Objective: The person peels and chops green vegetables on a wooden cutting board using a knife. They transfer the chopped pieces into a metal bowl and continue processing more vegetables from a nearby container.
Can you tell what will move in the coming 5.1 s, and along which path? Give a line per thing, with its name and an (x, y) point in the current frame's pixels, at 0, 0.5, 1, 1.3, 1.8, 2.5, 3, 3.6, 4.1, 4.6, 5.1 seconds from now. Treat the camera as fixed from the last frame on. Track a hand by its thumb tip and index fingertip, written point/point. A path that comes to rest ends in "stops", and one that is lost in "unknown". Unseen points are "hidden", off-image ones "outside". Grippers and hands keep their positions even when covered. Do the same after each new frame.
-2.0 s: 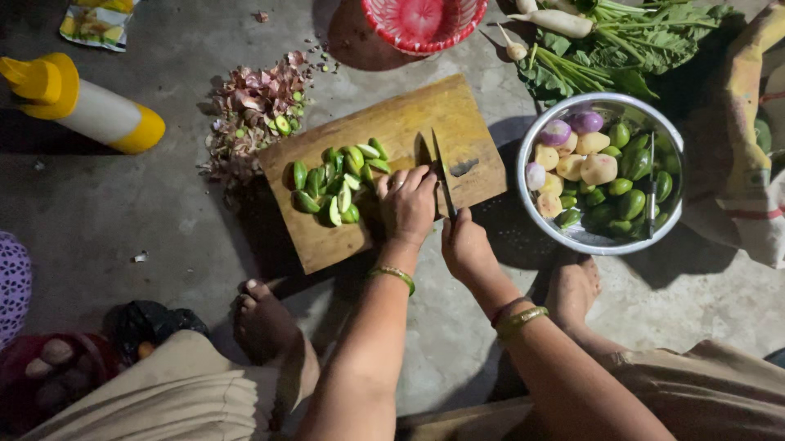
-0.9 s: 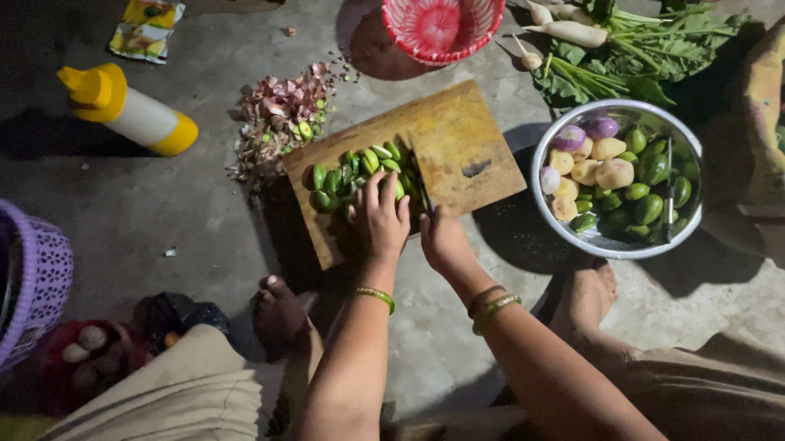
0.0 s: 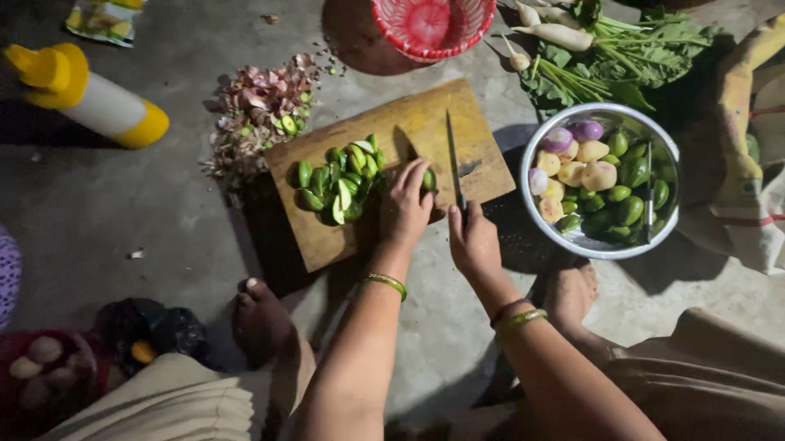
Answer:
dark-bladed kitchen knife: (455, 169) (436, 180) (433, 183) (431, 183) (427, 173) (430, 181) (427, 174) (443, 199) (422, 186) (418, 183) (417, 174)
small green gourd: (428, 179) (426, 179) (422, 181) (420, 181) (420, 177) (422, 178) (426, 179) (421, 183) (409, 177) stops
left hand: (431, 193)/(425, 164) (420, 192)/(422, 167) (418, 191)/(417, 177) (423, 190)/(417, 179) (424, 187)/(418, 179) (421, 190)/(418, 180) (420, 192)/(420, 177) (424, 191)/(415, 167) (405, 188)/(403, 174) (412, 190)/(402, 176) (410, 191)/(401, 169)
right hand: (451, 209)/(459, 212) (444, 221)/(455, 226) (441, 225)/(453, 231) (439, 221)/(453, 225) (437, 210)/(450, 214) (439, 221)/(453, 222) (437, 210)/(449, 214) (447, 234)/(459, 243) (435, 212)/(435, 216) (434, 204)/(453, 214) (437, 187)/(460, 198)

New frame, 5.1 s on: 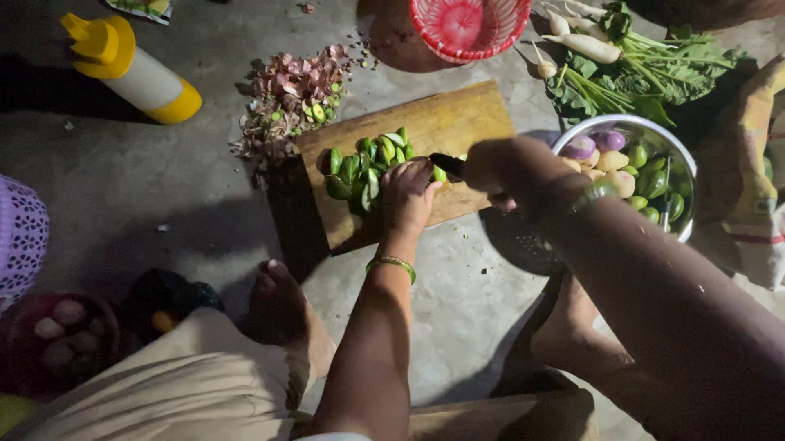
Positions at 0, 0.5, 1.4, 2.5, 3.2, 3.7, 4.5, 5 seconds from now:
dark-bladed kitchen knife: (454, 167) (447, 172) (454, 201) (481, 169) (474, 161) (541, 149) (610, 170) (648, 181)
small green gourd: (438, 174) (441, 173) (458, 165) (475, 167) (481, 162) (455, 155) (415, 139) hidden
left hand: (440, 184)/(434, 162) (441, 182)/(434, 172) (440, 181)/(436, 159) (467, 176)/(471, 164) (471, 175)/(470, 157) (494, 176)/(498, 151) (438, 178)/(438, 146) (485, 223)/(488, 194)
right hand: (472, 180)/(495, 193) (478, 226)/(485, 215) (468, 244)/(481, 235) (487, 212)/(498, 215) (482, 208)/(490, 205) (530, 198)/(541, 201) (601, 208)/(619, 207) (606, 218)/(639, 211)

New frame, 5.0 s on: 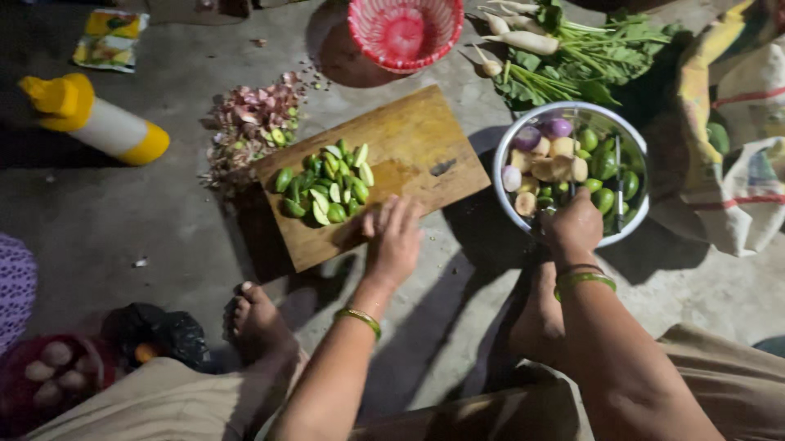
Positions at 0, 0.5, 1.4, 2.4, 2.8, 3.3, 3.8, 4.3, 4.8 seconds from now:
dark-bladed kitchen knife: (573, 169) (511, 170) (391, 172) (392, 177) (390, 179) (394, 196) (398, 189) (396, 199) (395, 193)
small green gourd: hidden (430, 178) (385, 184) (386, 183) (384, 185) (380, 180) (377, 186) stops
left hand: (421, 231)/(418, 203) (394, 205)/(387, 175) (384, 194)/(378, 182) (378, 194)/(378, 184) (377, 195)/(377, 184) (383, 182)/(375, 174) (386, 191)/(369, 177) (381, 196)/(372, 178) (380, 197)/(375, 188)
right hand: (542, 209)/(570, 199) (431, 187)/(445, 174) (403, 210)/(417, 216) (404, 215)/(418, 220) (402, 215)/(416, 221) (404, 228)/(416, 233) (406, 219)/(419, 225) (411, 222)/(427, 241) (432, 247)/(434, 238)

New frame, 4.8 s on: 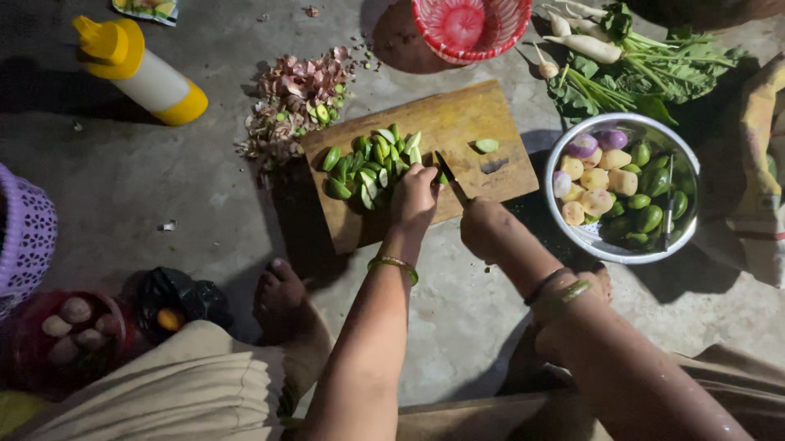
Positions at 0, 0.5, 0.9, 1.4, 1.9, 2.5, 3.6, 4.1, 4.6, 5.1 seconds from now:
dark-bladed kitchen knife: (453, 181) (445, 178) (466, 188) (541, 158) (482, 166) (471, 168) (495, 154) (546, 151) (593, 168) (662, 152)
slim steel knife with black handle: (670, 201) (670, 201) (670, 201) (670, 201) (670, 201) (670, 201) (670, 201) (670, 201) (670, 201) (689, 169)
small green gourd: (440, 176) (443, 171) (443, 173) (454, 170) (465, 167) (463, 176) (457, 171) (424, 170) hidden hidden
left hand: (442, 183)/(437, 173) (435, 183)/(440, 171) (438, 181)/(432, 159) (507, 146)/(488, 129) (467, 180)/(463, 145) (462, 182)/(462, 170) (463, 179)/(459, 160) (471, 173)/(477, 163) (441, 182)/(446, 158) (453, 192)/(452, 168)
right hand: (483, 241)/(486, 232) (459, 235)/(466, 227) (474, 230)/(484, 233) (536, 199)/(545, 204) (491, 205)/(500, 211) (478, 204)/(489, 211) (494, 197)/(505, 200) (538, 192)/(547, 199) (580, 206)/(592, 206) (647, 207)/(685, 196)

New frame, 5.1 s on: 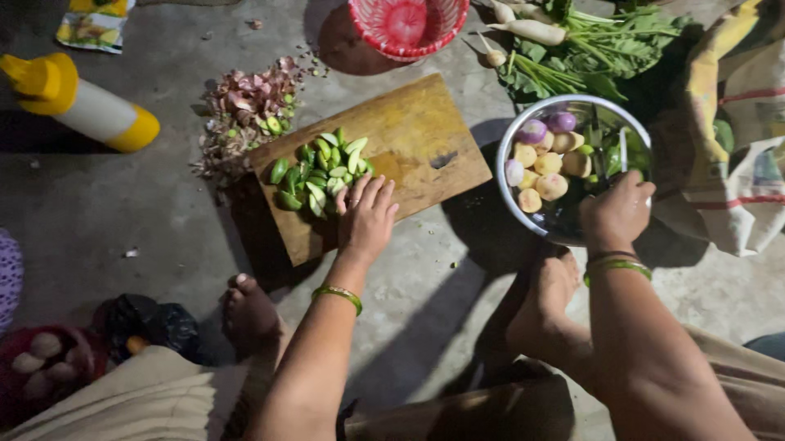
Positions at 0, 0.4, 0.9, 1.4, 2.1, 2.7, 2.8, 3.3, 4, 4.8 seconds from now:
dark-bladed kitchen knife: (597, 145) (600, 121) (383, 147) (396, 172) (382, 169) (383, 166) (386, 166) (388, 169) (388, 177) (396, 197)
slim steel knife with black handle: (623, 159) (614, 179) (603, 201) stops
small green gourd: hidden (551, 207) (385, 188) (381, 180) (378, 178) (379, 175) stops
left hand: (396, 206)/(392, 182) (384, 209)/(387, 192) (378, 196)/(381, 171) (384, 187)/(378, 170) (384, 185)/(376, 177) (382, 184)/(376, 176) (383, 184)/(376, 175) (383, 185)/(376, 168) (380, 183)/(375, 167) (384, 176)/(379, 167)
right hand: (590, 199)/(624, 185) (544, 183)/(570, 178) (380, 197)/(392, 175) (405, 212)/(418, 220) (396, 209)/(410, 212) (401, 200)/(413, 203) (403, 204)/(415, 205) (401, 207)/(413, 207) (401, 213)/(411, 210) (408, 228)/(418, 225)

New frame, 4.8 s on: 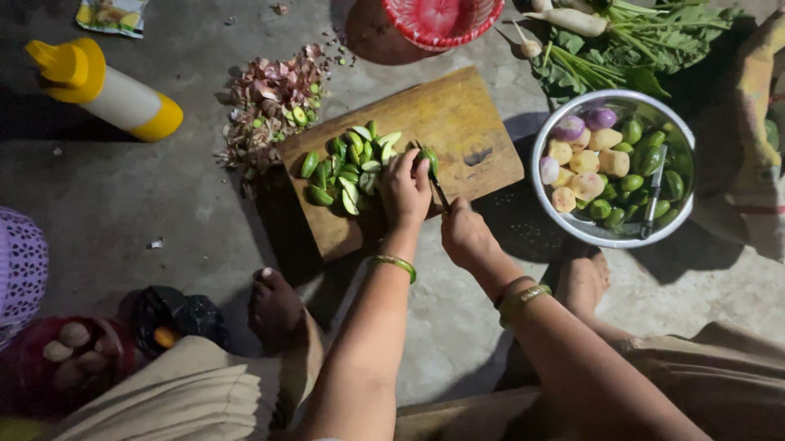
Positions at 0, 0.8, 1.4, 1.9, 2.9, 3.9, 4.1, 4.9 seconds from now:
dark-bladed kitchen knife: (435, 183) (446, 188) (436, 184) (435, 182) (445, 152) stops
small green gourd: (427, 160) (431, 169) (433, 170) (435, 172) (437, 156) (439, 152) stops
left hand: (426, 160)/(420, 151) (425, 178)/(417, 167) (426, 183)/(420, 173) (425, 183)/(421, 175) (440, 173)/(430, 150) stops
right hand: (447, 214)/(456, 212) (458, 223)/(467, 224) (451, 223)/(461, 223) (451, 222)/(456, 214) (461, 189)/(472, 190) (464, 190)/(473, 190) (461, 190)/(472, 190) (457, 191)/(469, 190)

